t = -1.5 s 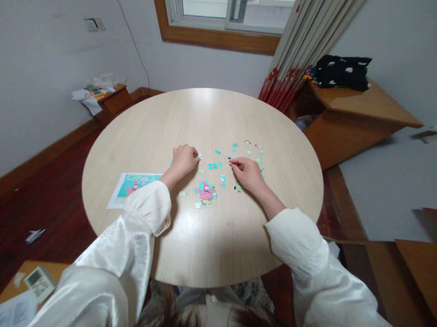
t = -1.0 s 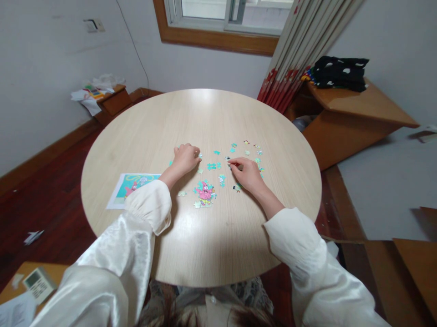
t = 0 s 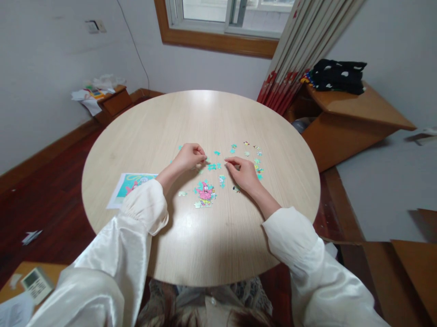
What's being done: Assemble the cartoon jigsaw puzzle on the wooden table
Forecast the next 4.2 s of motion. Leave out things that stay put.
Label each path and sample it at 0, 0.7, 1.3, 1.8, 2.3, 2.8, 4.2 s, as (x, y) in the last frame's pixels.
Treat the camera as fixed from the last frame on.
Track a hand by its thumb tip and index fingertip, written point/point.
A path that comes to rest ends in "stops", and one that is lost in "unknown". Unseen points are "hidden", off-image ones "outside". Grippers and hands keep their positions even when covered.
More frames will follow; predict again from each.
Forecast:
pale blue and white puzzle piece: (206, 161) (209, 169) (211, 179) stops
left hand: (205, 158)/(203, 157) (209, 169)/(205, 170) (202, 192)/(209, 191) (203, 195)/(210, 192) stops
right hand: (227, 164)/(222, 162) (209, 163)/(208, 161) (212, 175)/(206, 177) (211, 176)/(206, 179) (211, 176)/(205, 180) (213, 174)/(206, 178) (213, 173)/(206, 176)

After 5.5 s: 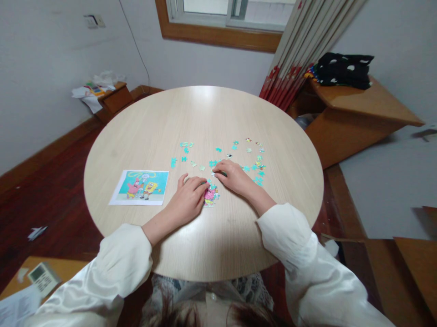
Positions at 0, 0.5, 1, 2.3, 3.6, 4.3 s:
left hand: (202, 192)/(210, 188) (201, 178)/(209, 182) (201, 181)/(211, 180) (205, 182)/(216, 177) (207, 182)/(216, 179) (209, 180)/(219, 177)
right hand: (214, 174)/(210, 175) (228, 171)/(223, 171) (221, 185)/(219, 173) (220, 179)/(217, 172) stops

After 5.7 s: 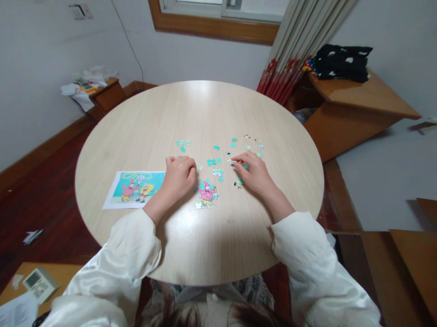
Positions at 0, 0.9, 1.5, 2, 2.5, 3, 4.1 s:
white puzzle piece with dark tip: (231, 163) (229, 163) (229, 159) (215, 170) (216, 171) stops
left hand: (190, 167)/(193, 175) (183, 163)/(188, 163) (190, 164)/(194, 165) (216, 172)/(213, 173) (216, 174)/(214, 172) (211, 174)/(211, 172) (211, 174)/(213, 175)
right hand: (234, 163)/(230, 163) (230, 163)/(228, 164) (231, 160)/(229, 163) (217, 168)/(212, 172) (217, 169)/(212, 172) (216, 171)/(212, 166) (218, 172)/(214, 173)

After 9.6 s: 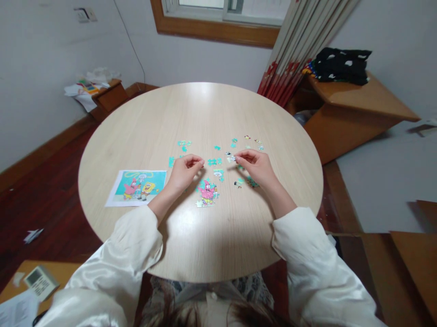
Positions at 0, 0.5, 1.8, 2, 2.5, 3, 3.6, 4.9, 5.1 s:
white puzzle piece with dark tip: (231, 158) (242, 166) stops
black and green puzzle piece: (238, 183) (238, 183) (237, 195) (238, 195) (239, 198) hidden hidden hidden (261, 200)
small turquoise puzzle piece: (251, 183) (251, 183) (254, 184) (254, 184) (249, 189) (249, 196) (249, 196) hidden hidden
yellow SpongeBob puzzle section: (259, 162) (259, 162) (259, 162) (259, 162) (259, 162) (259, 162) (258, 161) (269, 198) (269, 198)
left hand: (203, 162)/(203, 164) (203, 163)/(203, 167) (210, 172)/(214, 176) (223, 198)/(232, 197) (231, 214)/(235, 204) (247, 217)/(246, 198) (254, 223)/(249, 199) (268, 220)/(266, 201) (262, 218)/(260, 199)
right hand: (232, 158)/(234, 159) (246, 162)/(245, 163) (246, 195)/(236, 195) (266, 192)/(254, 189) (259, 198)/(249, 193) (263, 192)/(255, 187) (265, 167)/(253, 163) (282, 187)/(269, 182) (273, 162)/(264, 161)

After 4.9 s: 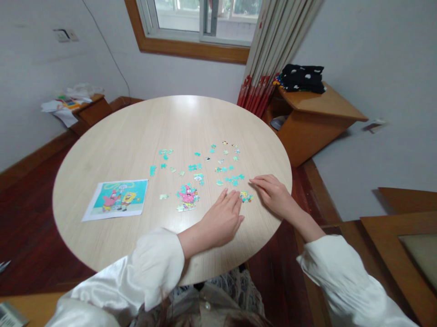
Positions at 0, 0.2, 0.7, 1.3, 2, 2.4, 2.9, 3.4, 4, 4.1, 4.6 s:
whitish patterned puzzle piece: (238, 151) (238, 151) (247, 156) (252, 160) (288, 188) (289, 185) (199, 181) (195, 180) (197, 180) stops
left hand: (245, 216)/(243, 199) (239, 216)/(238, 199) (220, 217)/(222, 204) (189, 206)/(195, 195) (184, 206)/(193, 198) (177, 200)/(184, 194) (199, 185)/(201, 186) (191, 179)/(192, 181) (194, 185)/(198, 182) (195, 184)/(199, 182) (194, 185)/(197, 186)
right hand: (256, 185)/(245, 182) (249, 163)/(241, 164) (248, 157)/(244, 158) (253, 162)/(251, 162) (286, 189)/(288, 186) (287, 185)/(290, 178) (199, 181)/(195, 176) (197, 179)/(196, 178) (198, 179)/(194, 179) (198, 179)/(193, 180) (204, 176)/(197, 175)

